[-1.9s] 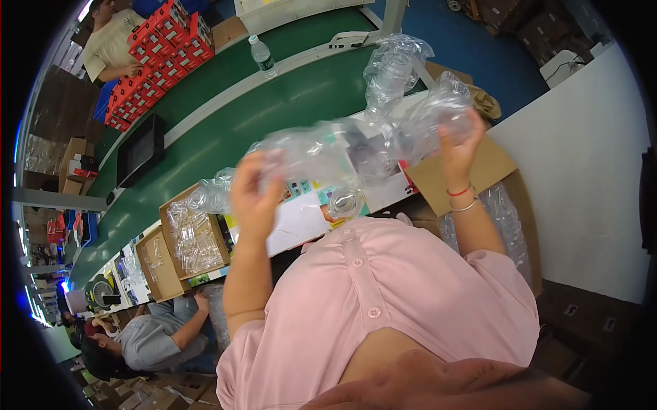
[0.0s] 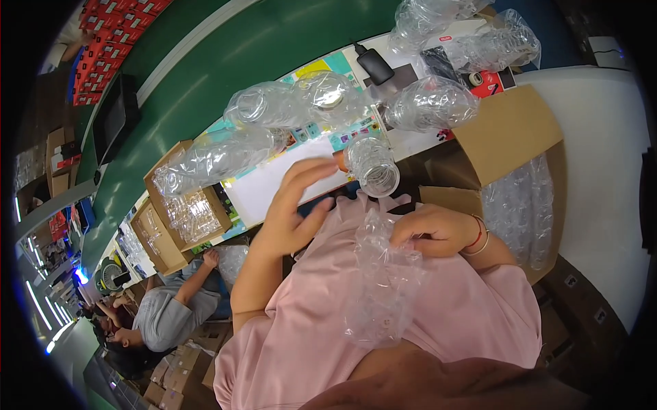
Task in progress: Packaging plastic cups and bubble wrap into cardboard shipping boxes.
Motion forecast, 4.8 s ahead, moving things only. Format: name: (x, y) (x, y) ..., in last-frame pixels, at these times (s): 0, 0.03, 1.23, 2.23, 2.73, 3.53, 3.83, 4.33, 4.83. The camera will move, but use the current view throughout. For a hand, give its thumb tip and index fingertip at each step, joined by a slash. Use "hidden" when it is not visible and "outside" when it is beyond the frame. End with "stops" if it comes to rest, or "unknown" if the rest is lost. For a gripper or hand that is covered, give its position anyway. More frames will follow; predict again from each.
clear plastic cup: (375, 169) (375, 169) (340, 172) (337, 174) (354, 165) (348, 164) (348, 164) (343, 154) (356, 149)
clear plastic bag: (383, 279) (383, 280) (521, 177) (509, 173) (509, 190) (349, 170) (351, 161) (342, 149) (356, 146)
left hand: (322, 210)/(337, 185) (333, 201)/(347, 169) (372, 173)/(329, 154) (372, 180)/(325, 157) (355, 190)/(348, 143) (315, 186)/(323, 179) (311, 163)/(318, 167) (325, 160)/(327, 157) (333, 159)/(335, 162)
right hand: (409, 244)/(396, 241) (407, 247)/(394, 245) (509, 148)/(504, 154) (490, 135)/(485, 144) (500, 145)/(486, 147) (369, 154)/(351, 137) (356, 129)/(353, 121) (355, 119)/(351, 115) (357, 124)/(352, 121)

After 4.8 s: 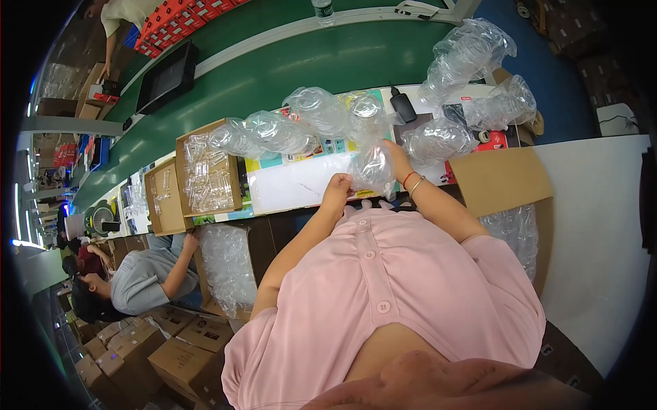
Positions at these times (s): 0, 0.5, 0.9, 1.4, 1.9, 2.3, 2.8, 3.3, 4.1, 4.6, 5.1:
clear plastic cup: (372, 169) (368, 172) (426, 156) (489, 173) (416, 167) (421, 168) (375, 198) (509, 170) (366, 161) (370, 146) (386, 156)
clear plastic bag: (372, 169) (366, 172) (434, 158) (493, 173) (422, 165) (428, 166) (375, 199) (508, 170) (366, 161) (370, 146) (386, 156)
bagged clear plastic cup: hidden hidden (379, 170) (344, 180) (322, 193) (319, 185) hidden hidden hidden (368, 160) (376, 161)
long stack of bagged cups: hidden hidden hidden hidden hidden hidden hidden hidden (527, 260) (527, 260) (513, 238)
left hand: (350, 174)/(351, 177) (368, 187)/(358, 161) (374, 183)/(370, 160) (351, 191)/(337, 154) (331, 207)/(307, 165) (329, 205)/(306, 167) (360, 199)/(361, 181) (419, 178)/(441, 142) (366, 173)/(371, 155) (369, 176)/(360, 150) (429, 245)/(441, 238)
right hand: (377, 152)/(374, 148) (381, 184)/(380, 148) (463, 181)/(500, 137) (538, 203)/(556, 157) (435, 177)/(484, 133) (445, 189)/(486, 134) (372, 216)/(392, 174) (480, 199)/(572, 153) (370, 187)/(374, 156) (502, 287)/(522, 281) (501, 304)/(517, 293)

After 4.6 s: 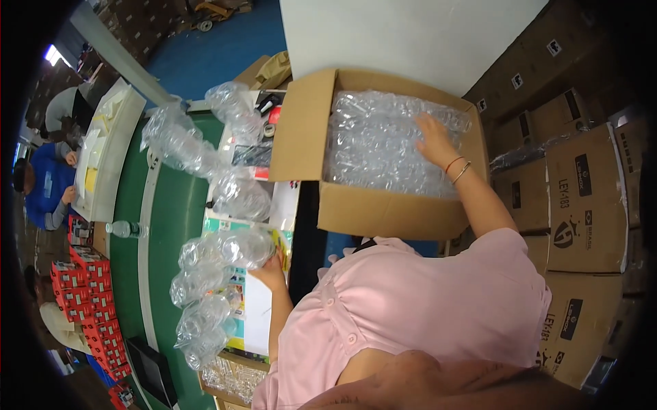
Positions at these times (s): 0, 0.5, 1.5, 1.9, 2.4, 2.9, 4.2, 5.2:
long stack of bagged cups: (400, 108) (383, 116) (376, 147) (351, 91) (245, 295) (252, 318) (236, 370) (179, 313)
left hand: (276, 253)/(251, 253) (341, 225)/(335, 212) (410, 178)/(385, 185) (386, 208)/(345, 194) (286, 302)/(265, 305) (280, 318)/(247, 312) (263, 362)/(204, 375) (268, 348)/(218, 355)
right hand: (418, 143)/(417, 119) (448, 139)/(442, 118) (346, 81)/(339, 83) (406, 27)/(364, 3) (275, 346)/(232, 334) (258, 369)/(211, 363) (198, 378)/(199, 380) (110, 367)/(87, 319)

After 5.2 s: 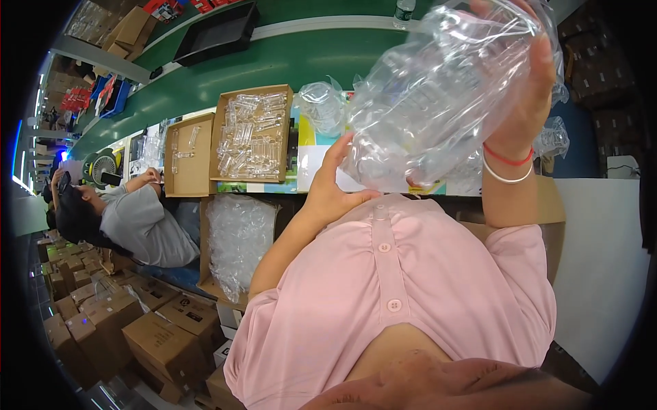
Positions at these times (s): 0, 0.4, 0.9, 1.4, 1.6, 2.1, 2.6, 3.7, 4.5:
long stack of bagged cups: (441, 102) (376, 170) (376, 175) (376, 172) (376, 175) (380, 179) (379, 176) (401, 172) (435, 139)
left hand: (377, 200)/(347, 133) (367, 194)/(358, 148) (361, 191)/(358, 151) (382, 204)/(369, 145) (379, 199)/(368, 161) (362, 201)/(354, 188) (366, 195)/(354, 185) (379, 186)/(360, 147) (384, 176)/(360, 138)
right hand: (540, 45)/outside (537, 45)/(500, 21) (530, 55)/(492, 30) (534, 63)/(496, 35) (538, 64)/(503, 37) (539, 78)/(504, 48) (536, 77)/(506, 52) (404, 202)/(391, 158) (383, 174)/(373, 145)

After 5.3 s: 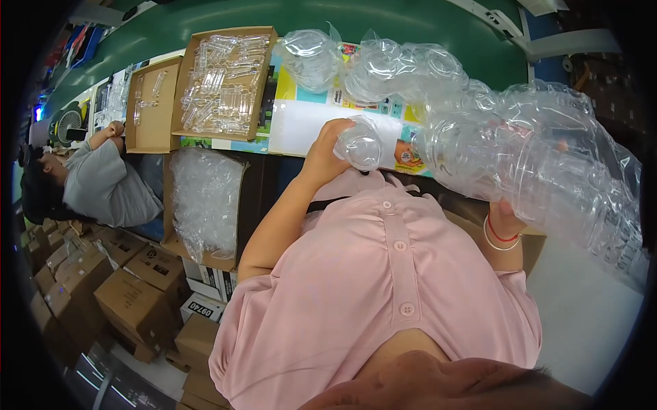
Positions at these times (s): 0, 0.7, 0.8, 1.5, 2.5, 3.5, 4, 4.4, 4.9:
long stack of bagged cups: (529, 174) (485, 172) (478, 163) (444, 120) (389, 70) (226, 89) (258, 124) stops
left hand: (356, 158)/(352, 125) (362, 156)/(358, 119) (363, 156)/(357, 119) (371, 140)/(353, 102) (377, 130)/(360, 77) (303, 130)/(293, 116) (300, 133)/(294, 118) (298, 144)/(283, 127) (354, 175)/(339, 124)
right hand: (528, 200)/(542, 150) (404, 162)/(405, 121) (397, 159)/(396, 123) (380, 149)/(380, 121) (378, 60)/outside (262, 162)/(249, 61) (286, 148)/(265, 102) (343, 159)/(333, 111) (363, 169)/(364, 122)

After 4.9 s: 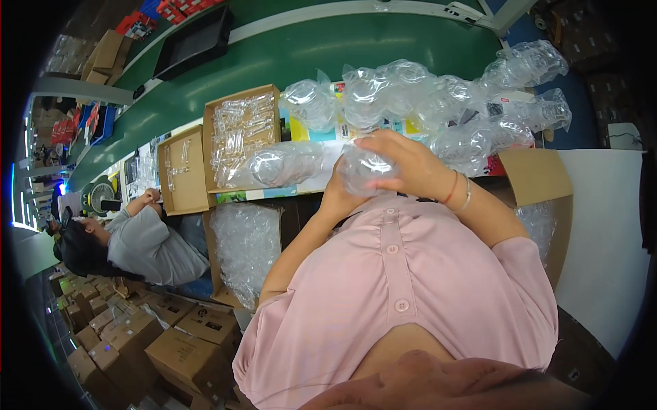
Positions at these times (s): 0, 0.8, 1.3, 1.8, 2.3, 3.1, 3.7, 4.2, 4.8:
short stack of clear cups: (368, 169) (396, 193) (415, 173) (396, 144) (412, 126) (397, 129) (389, 135) (391, 136) (387, 149)
clear plastic bag: (368, 167) (464, 137) (489, 155) (412, 123) (427, 108) (407, 105) (398, 106) (399, 112) (392, 133)
left hand: (375, 191)/(351, 152) (409, 184)/(400, 163) (428, 192)/(423, 162) (384, 151)/(372, 133) (371, 131)/(381, 123) (369, 136)/(366, 122) (366, 150)/(363, 130) (358, 160)/(362, 135) (376, 183)/(375, 167)
right hand: (375, 179)/(364, 140) (528, 80)/(496, 69) (531, 127)/(490, 96) (421, 171)/(427, 128) (424, 157)/(427, 134) (415, 175)/(430, 142) (413, 173)/(414, 145) (415, 173)/(415, 163) (415, 187)/(415, 184)

